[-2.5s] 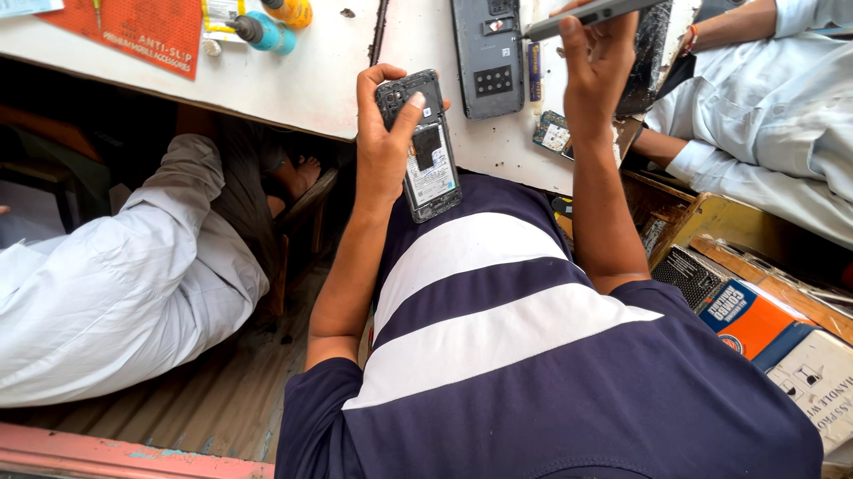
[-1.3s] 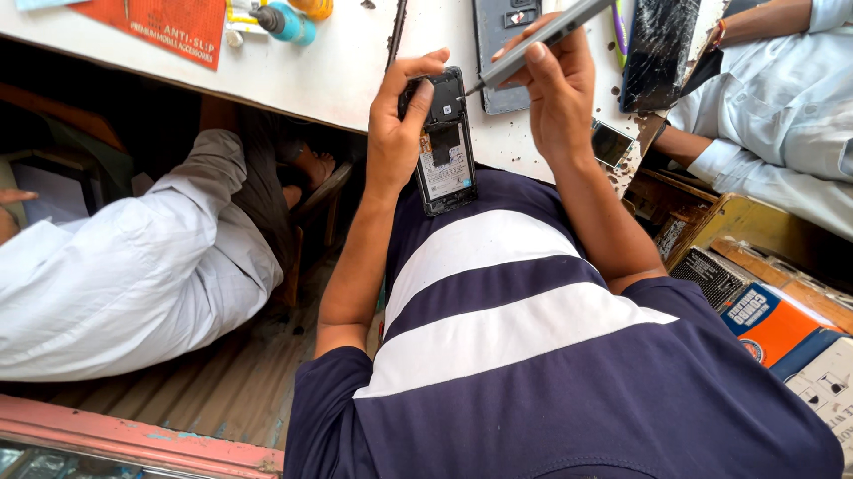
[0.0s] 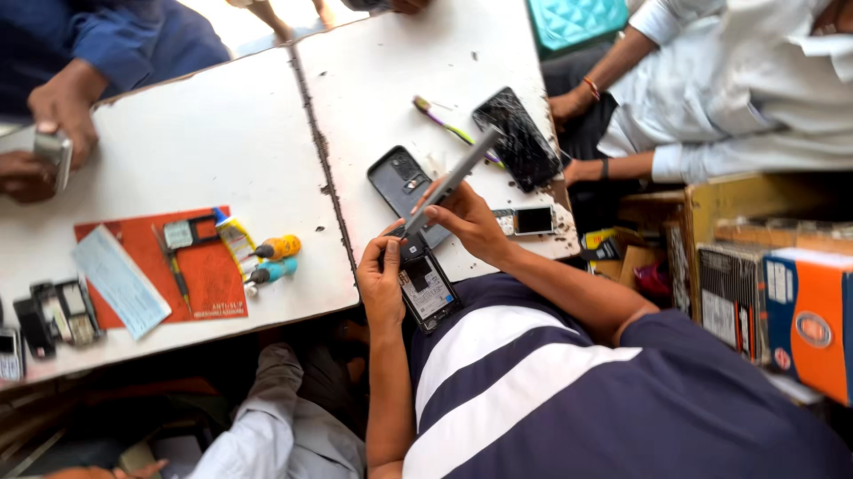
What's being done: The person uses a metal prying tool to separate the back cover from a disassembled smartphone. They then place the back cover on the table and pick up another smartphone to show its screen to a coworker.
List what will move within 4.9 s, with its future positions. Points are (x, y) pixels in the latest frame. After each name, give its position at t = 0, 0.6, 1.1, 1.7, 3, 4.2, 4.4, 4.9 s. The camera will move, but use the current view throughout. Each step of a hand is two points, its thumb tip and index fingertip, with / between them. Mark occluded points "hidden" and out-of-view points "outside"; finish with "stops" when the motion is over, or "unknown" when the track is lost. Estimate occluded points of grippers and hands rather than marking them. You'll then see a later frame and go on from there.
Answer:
disassembled smartphone: (424, 279) (422, 282) (421, 278) (413, 275) (409, 264) stops
long grey metal tool: (450, 182) (454, 198) (460, 198) (487, 184) (471, 208) stops
left hand: (394, 239)/(405, 241) (393, 240)/(406, 242) (397, 235)/(410, 239) (403, 249)/(391, 218) stops
right hand: (432, 211)/(429, 193) (431, 226)/(430, 205) (434, 224)/(435, 205) (450, 207)/(457, 187) (433, 221)/(439, 204) stops

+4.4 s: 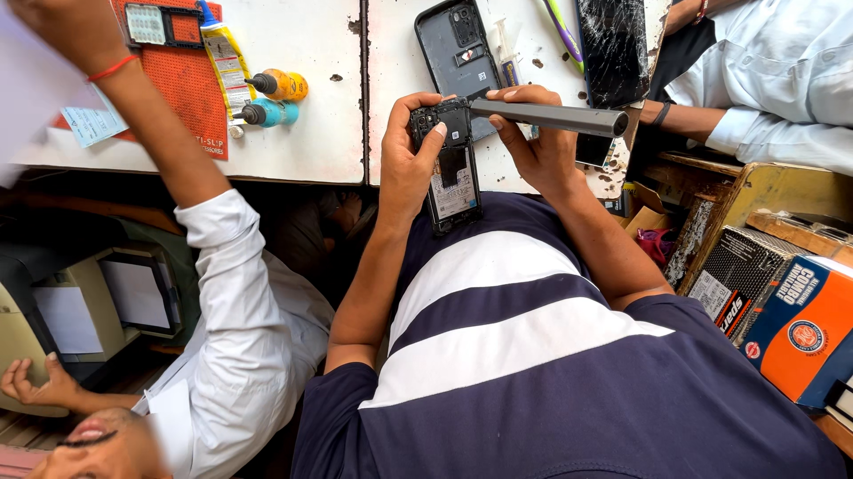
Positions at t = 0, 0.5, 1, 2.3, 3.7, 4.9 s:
long grey metal tool: (544, 116) (545, 115) (598, 84) (523, 36) stops
small SIM card tray: (468, 56) (468, 56) (468, 56) (468, 56) (483, 58) (418, 62)
left hand: (444, 127)/(439, 100) (443, 126)/(440, 101) (441, 126)/(439, 100) (441, 126)/(436, 100) (440, 125)/(435, 99) (434, 138)/(418, 101)
right hand: (490, 118)/(510, 96) (491, 117)/(511, 95) (537, 93)/(560, 72) (537, 54)/(556, 40) (504, 55)/(490, 49) (448, 65)/(442, 54)

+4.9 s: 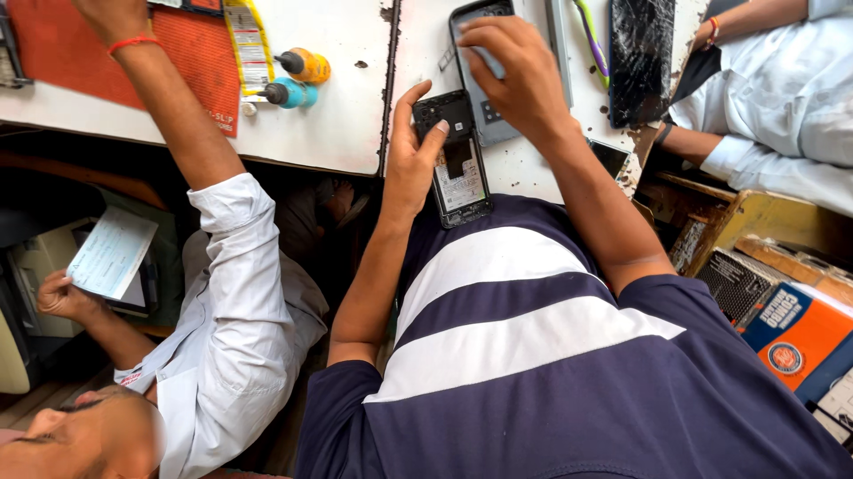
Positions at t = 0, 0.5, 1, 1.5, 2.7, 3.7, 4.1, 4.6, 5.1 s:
disassembled smartphone: (452, 157) (390, 123) (362, 99) (372, 97) stops
left hand: (446, 128)/(432, 88) (387, 109)/(368, 74) (390, 99)/(330, 36) (401, 98)/(326, 35) (478, 118)/(466, 83) (472, 121)/(455, 64) (464, 123)/(450, 65) (463, 123)/(450, 67) (456, 121)/(443, 68)
right hand: (469, 54)/(465, 41) (504, 117)/(499, 111) (520, 108)/(516, 100) (552, 108)/(555, 93) (522, 130)/(523, 114) (511, 140)/(499, 132) (500, 144)/(496, 137) (499, 132)/(512, 137) (502, 136)/(504, 135)

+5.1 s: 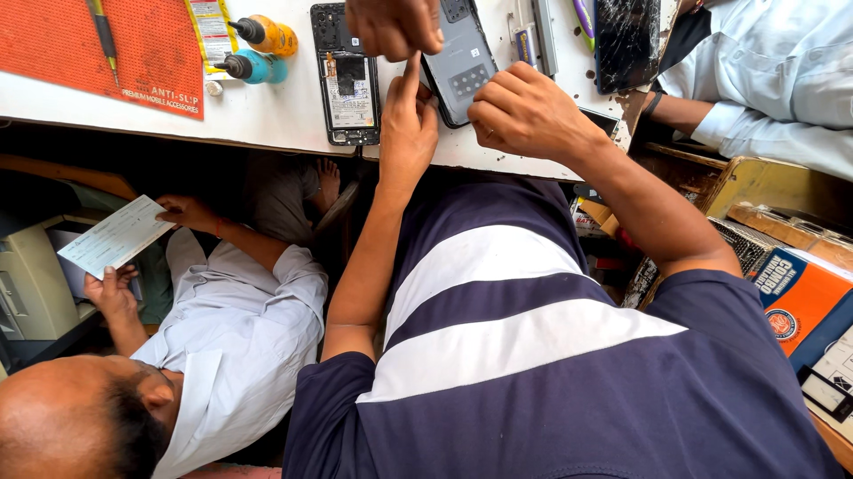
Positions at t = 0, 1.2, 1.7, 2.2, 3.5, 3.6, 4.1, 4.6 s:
grey phone back cover: (460, 56) (458, 51) (456, 30) (449, 51) (414, 49) (412, 50) (434, 73) (430, 124)
left hand: (431, 101)/(413, 43) (447, 100)/(416, 44) (440, 100)/(416, 43) (443, 99)/(415, 41) (330, 50)/outside (318, 42)/outside (372, 83)/(436, 19) (432, 190)/(418, 90)
right hand: (476, 113)/(478, 112) (487, 109)/(488, 107) (504, 70)/(510, 62) (479, 94)/(452, 71) (465, 124)/(446, 102) (476, 117)/(460, 99) (538, 80)/(547, 61) (450, 89)/(449, 75)

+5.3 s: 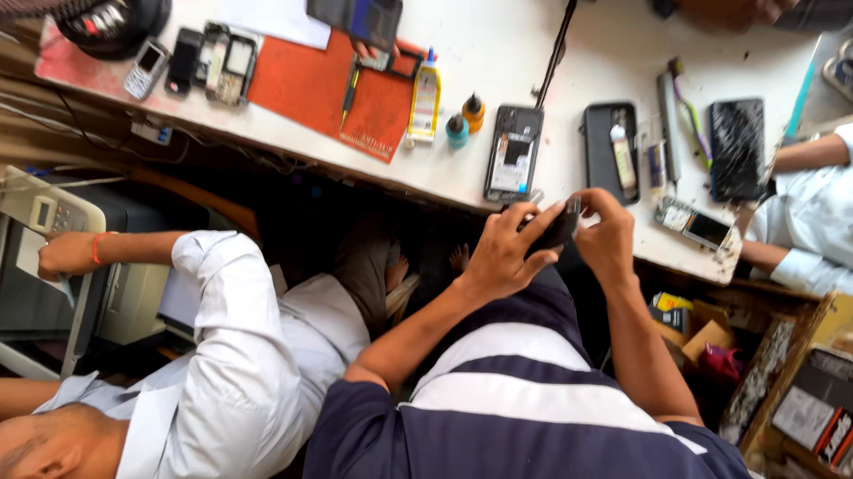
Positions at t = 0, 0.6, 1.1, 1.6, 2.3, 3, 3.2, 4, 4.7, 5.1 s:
grey phone back cover: (557, 226) (501, 216) (498, 231) (494, 226) (558, 255) (557, 262) (563, 272) (540, 253) (581, 273) (590, 275)
smartphone with lit screen: (356, 17) hidden hidden hidden (346, 20) (317, 93) (366, 157) (405, 171) (434, 160) (440, 167)
left hand: (556, 258)/(556, 205) (485, 223)/(504, 201) (475, 225)/(505, 206) (449, 218)/(478, 190) (350, 58)/(323, 8) (271, 140)/(308, 71) (284, 191)/(364, 129) (321, 196)/(406, 147) (368, 175)/(422, 144) (387, 182)/(432, 146)
right hand: (571, 216)/(575, 204) (532, 238)/(528, 239) (525, 233)/(529, 230) (514, 252)/(508, 250) (577, 256)/(559, 266) (579, 261)/(567, 273) (582, 267)/(573, 281) (575, 274)/(572, 253) (599, 271)/(585, 281) (605, 265)/(586, 279)

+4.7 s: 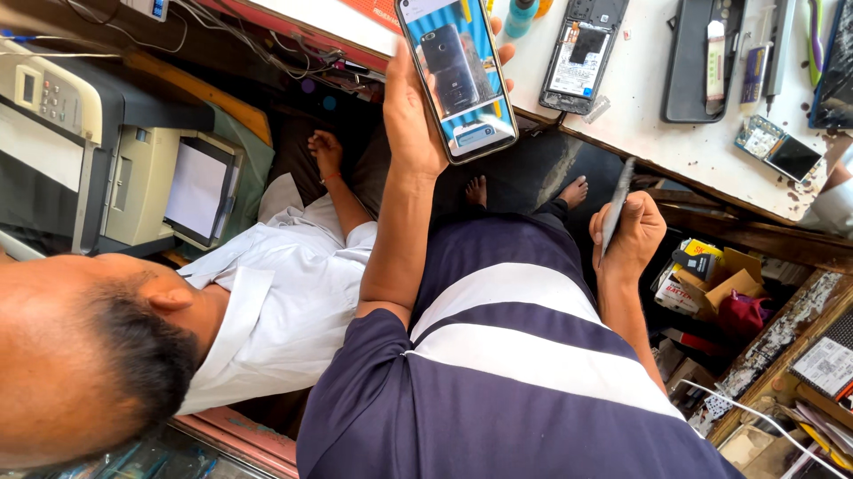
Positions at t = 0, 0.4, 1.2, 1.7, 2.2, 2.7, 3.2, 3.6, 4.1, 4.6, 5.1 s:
grey phone back cover: (617, 208) (627, 211) (603, 175) (631, 203) (643, 210) (630, 186) (620, 169) (637, 199) (650, 233) (632, 172) (612, 181)
smartphone with lit screen: (456, 69) (466, 75) (473, 79) (474, 81) (468, 84) stops
left hand: (396, 44)/(469, 10) (420, 53)/(483, 13) (428, 58)/(484, 20) (498, 96)/(487, 26) (414, 68)/(488, 34) (472, 84)/(481, 32) (437, 75)/(479, 19) (432, 75)/(479, 27) (433, 74)/(480, 28) (454, 91)/(480, 29) (448, 82)/(487, 31)
right hand: (640, 206)/(618, 218) (649, 200)/(621, 216) (622, 193)/(619, 182) (646, 195)/(623, 209) (657, 197)/(630, 221) (653, 198)/(624, 201) (626, 192)/(627, 178) (644, 194)/(622, 200) (649, 203)/(625, 223) (629, 195)/(625, 177) (623, 197)/(622, 183)

